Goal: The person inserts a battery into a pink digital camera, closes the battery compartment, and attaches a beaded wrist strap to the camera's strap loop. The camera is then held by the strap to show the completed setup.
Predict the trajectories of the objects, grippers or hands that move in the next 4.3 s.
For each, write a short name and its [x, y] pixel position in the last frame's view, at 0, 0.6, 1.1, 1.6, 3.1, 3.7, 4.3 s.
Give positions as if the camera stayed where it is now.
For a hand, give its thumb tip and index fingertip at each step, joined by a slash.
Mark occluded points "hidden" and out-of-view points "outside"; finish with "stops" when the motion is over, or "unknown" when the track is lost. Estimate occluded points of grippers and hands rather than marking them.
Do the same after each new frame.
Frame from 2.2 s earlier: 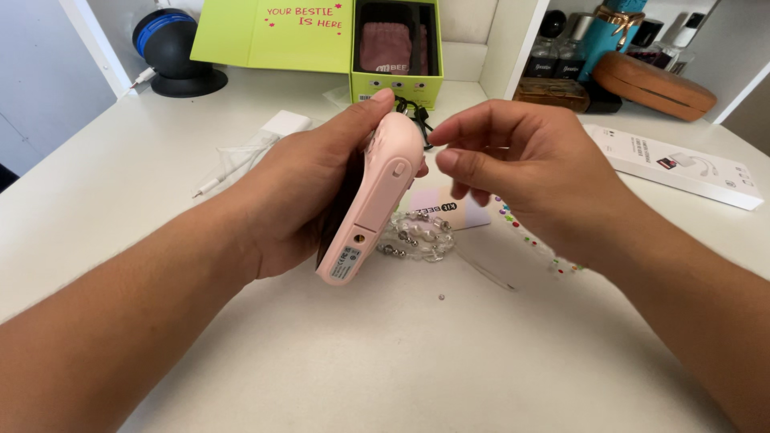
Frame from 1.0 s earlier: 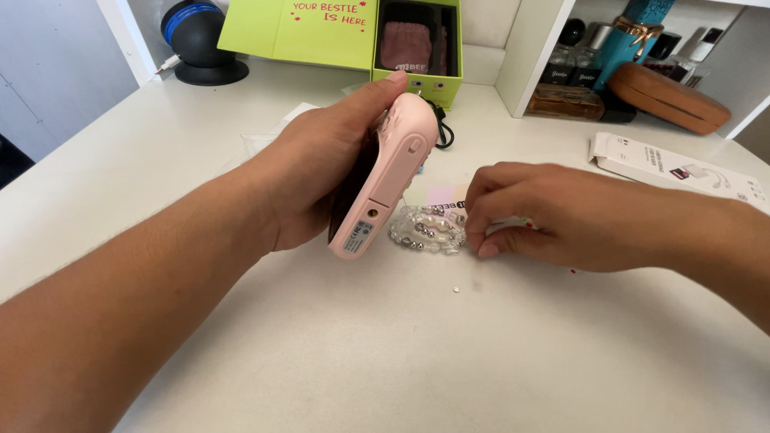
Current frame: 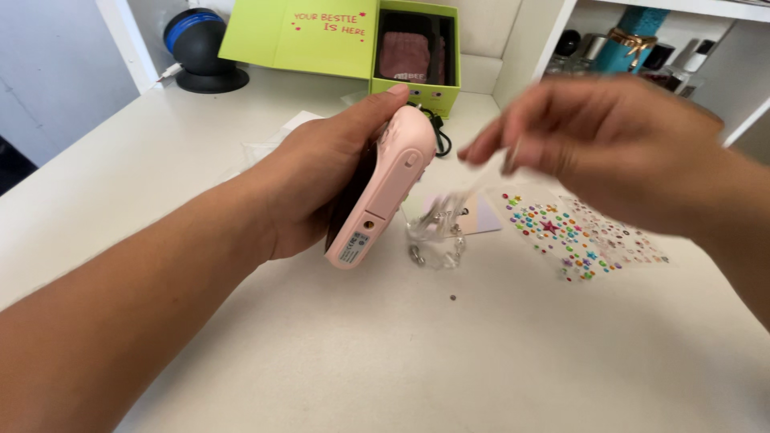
pink digital camera: [380, 186] [391, 204] [390, 200] [394, 203] [394, 201] [400, 202] [400, 205]
beaded wrist strap: [437, 232] [496, 240] [497, 239] [505, 236] [511, 240] [520, 241] [520, 244]
left hand: [405, 83]/[425, 152] [428, 114]/[452, 156] [413, 113]/[425, 139] [422, 113]/[430, 138] [411, 103]/[428, 138] [416, 107]/[424, 155] [418, 110]/[424, 155]
right hand: [510, 156]/[501, 161] [470, 116]/[455, 126] [466, 129]/[447, 142] [453, 138]/[442, 138] [463, 139]/[461, 131] [461, 147]/[462, 136] [462, 146]/[462, 138]

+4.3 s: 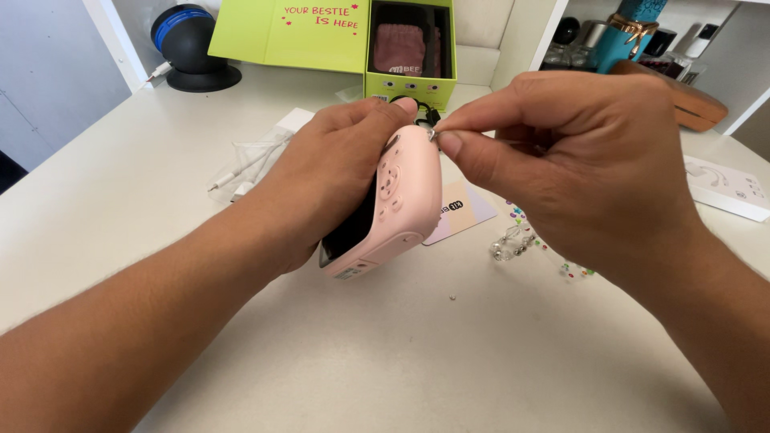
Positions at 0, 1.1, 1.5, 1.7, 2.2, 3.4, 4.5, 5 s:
pink digital camera: [391, 202] [390, 200] [376, 192] [383, 207] [396, 214] [392, 203] [394, 214] [386, 207]
beaded wrist strap: [515, 239] [523, 243] [518, 229] [508, 234] [503, 236] [489, 226] [480, 240] [437, 254]
left hand: [406, 102]/[414, 149] [400, 100]/[414, 144] [416, 87]/[433, 126] [430, 103]/[440, 138] [426, 120]/[431, 141] [399, 103]/[422, 117] [402, 107]/[399, 158] [404, 113]/[407, 156]
right hand: [453, 139]/[452, 131] [456, 137]/[450, 126] [467, 112]/[461, 106] [451, 132]/[451, 122] [449, 139]/[444, 136] [457, 135]/[454, 131] [449, 138]/[441, 140] [511, 72]/[489, 99]

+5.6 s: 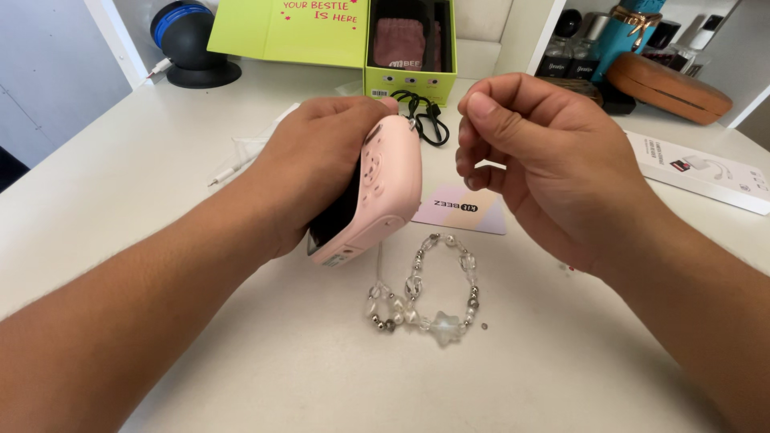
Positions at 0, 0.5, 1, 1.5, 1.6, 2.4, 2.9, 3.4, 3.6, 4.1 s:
pink digital camera: [374, 192] [342, 145] [348, 173] [371, 201] [368, 189] [363, 171] [368, 174] [366, 171] [370, 175] [375, 186]
beaded wrist strap: [427, 295] [427, 295] [422, 266] [436, 239] [438, 236] [477, 232] [482, 218] [485, 252] stops
left hand: [385, 102]/[403, 126] [347, 74]/[367, 96] [371, 98]/[395, 129] [397, 123]/[423, 141] [392, 108]/[416, 126] [384, 91]/[422, 104] [380, 95]/[410, 114] [377, 93]/[401, 119] [375, 95]/[401, 115] [384, 96]/[403, 127]
right hand: [484, 100]/[471, 113] [408, 220]/[394, 213] [411, 161]/[412, 155] [458, 64]/[435, 61] [461, 75]/[406, 94] [439, 114]/[417, 139] [438, 110]/[423, 116] [449, 106]/[426, 112] [427, 121]/[418, 111] [428, 137]/[429, 138]

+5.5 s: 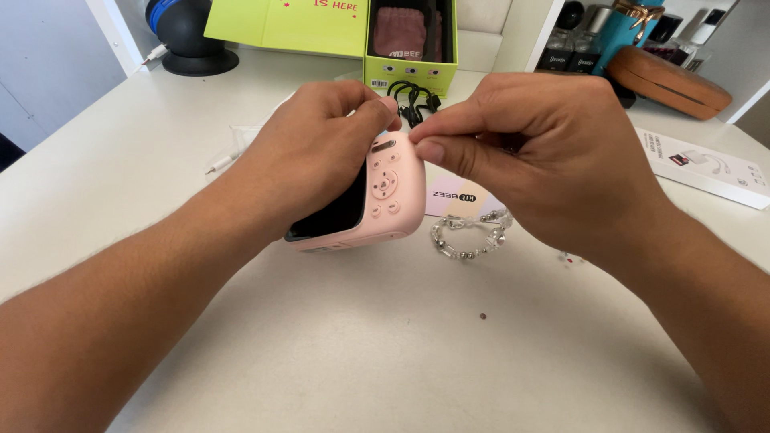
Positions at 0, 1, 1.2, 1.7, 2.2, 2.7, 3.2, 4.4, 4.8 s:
pink digital camera: [368, 195] [382, 176] [381, 180] [390, 184] [377, 172] [380, 181] [367, 202] [381, 207] [384, 193]
beaded wrist strap: [473, 233] [446, 226] [456, 222] [471, 221] [471, 225] [465, 234] [470, 239] [478, 236] [456, 219]
left hand: [390, 103]/[391, 133] [391, 71]/[408, 119] [411, 68]/[436, 110] [415, 87]/[419, 109] [384, 76]/[405, 95] [396, 82]/[404, 119] [390, 107]/[396, 153] [417, 125]/[426, 167] [418, 99]/[435, 145]
right hand: [424, 150]/[424, 136] [475, 89]/[457, 100] [468, 87]/[452, 94] [441, 124]/[439, 103] [452, 108]/[454, 101] [443, 119]/[433, 111] [443, 139]/[431, 139] [461, 118]/[448, 134] [474, 91]/[463, 101]

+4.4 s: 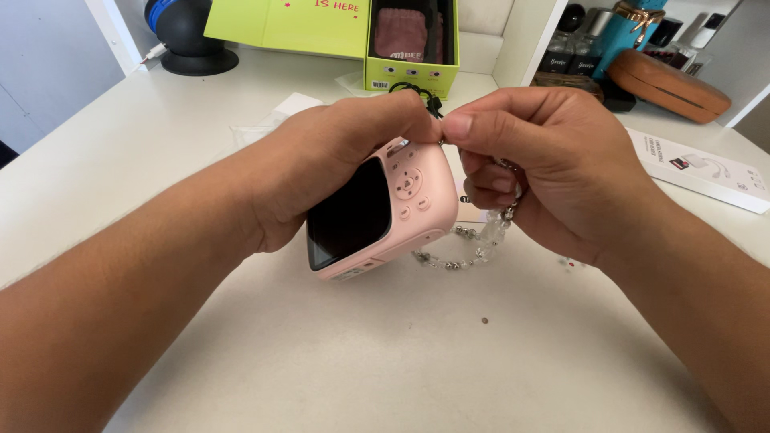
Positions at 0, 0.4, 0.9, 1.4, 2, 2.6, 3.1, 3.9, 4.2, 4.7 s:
pink digital camera: [383, 209] [386, 195] [390, 185] [387, 180] [375, 190] [368, 180] [378, 185] [385, 198] [383, 198] [378, 199]
beaded wrist strap: [480, 239] [458, 221] [411, 242] [432, 207] [429, 197] [422, 189] [420, 210] [423, 231] [446, 199] [458, 152]
left hand: [421, 128]/[428, 170] [422, 102]/[438, 147] [419, 71]/[449, 127] [423, 71]/[434, 131] [436, 73]/[428, 161] [408, 61]/[403, 153] [422, 64]/[387, 160] [441, 104]/[399, 160] [440, 100]/[383, 168] [442, 102]/[389, 169]
right hand: [464, 121]/[451, 136] [477, 94]/[466, 104] [476, 96]/[466, 118] [518, 59]/[502, 74] [507, 65]/[492, 95] [506, 64]/[503, 82] [461, 131]/[438, 127] [432, 203]/[436, 184] [455, 133]/[448, 156] [468, 113]/[452, 66]

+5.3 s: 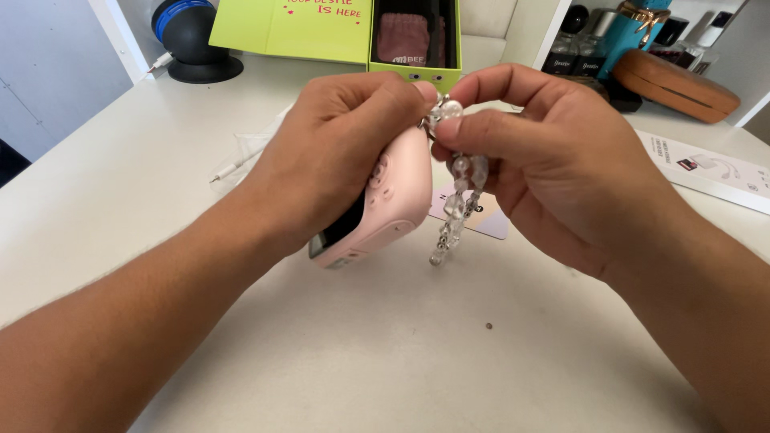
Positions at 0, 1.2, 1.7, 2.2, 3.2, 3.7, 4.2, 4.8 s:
pink digital camera: [380, 200] [380, 188] [372, 208] [365, 186] [435, 193] [445, 115] [486, 87] [517, 116]
beaded wrist strap: [461, 174] [428, 135] [447, 164] [440, 140] [475, 75] outside outside outside
left hand: [422, 89]/[420, 147] [397, 66]/[403, 112] [421, 94]/[432, 135] [395, 33]/[419, 98] [430, 72]/[458, 131] outside/[477, 3] outside outside
right hand: [463, 124]/[454, 101] [427, 124]/[448, 117] [444, 109]/[463, 103] [448, 104]/[448, 88] [490, 39]/[467, 46] outside outside outside

